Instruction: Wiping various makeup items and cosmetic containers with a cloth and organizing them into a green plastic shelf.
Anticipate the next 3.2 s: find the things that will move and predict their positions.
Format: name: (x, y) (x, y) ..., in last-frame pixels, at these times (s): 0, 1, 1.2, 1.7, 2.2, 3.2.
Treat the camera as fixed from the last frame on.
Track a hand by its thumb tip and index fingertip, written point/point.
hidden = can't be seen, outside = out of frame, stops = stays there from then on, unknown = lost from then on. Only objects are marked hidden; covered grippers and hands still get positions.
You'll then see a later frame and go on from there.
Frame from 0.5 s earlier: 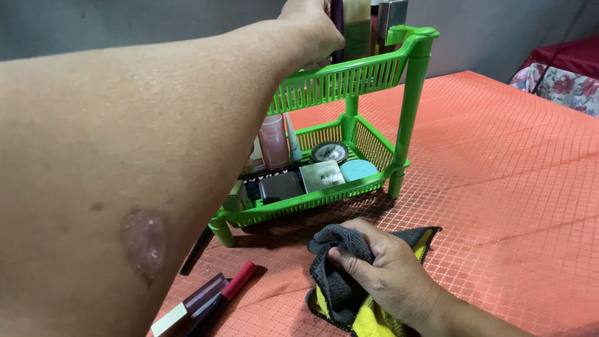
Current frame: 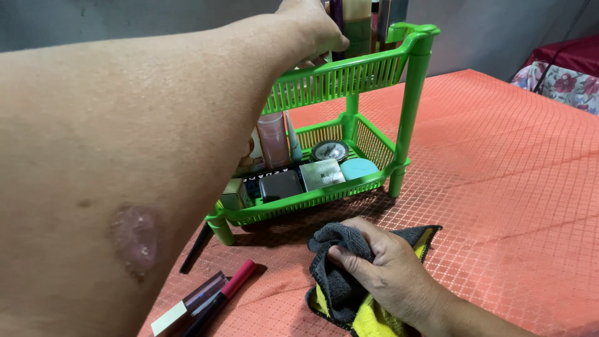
gray and yellow cloth: (351, 279) (352, 280) (352, 280) (369, 251) (347, 266) (359, 287)
purple mascara tube: (336, 25) (318, 24) stops
dark navy cosmetic tube: hidden (49, 316) (90, 295) (298, 265) hidden hidden
left hand: (345, 44)/(333, 34) (160, 266)/(165, 249) (102, 297)/(88, 272) (299, 247)/(298, 238) (321, 254)/(331, 261) (330, 258)/(345, 262)
right hand: (331, 252)/(324, 241) (337, 248)/(332, 241) (338, 250)/(331, 240) (348, 202)/(355, 196) (334, 228)/(341, 217) (327, 251)/(332, 244)

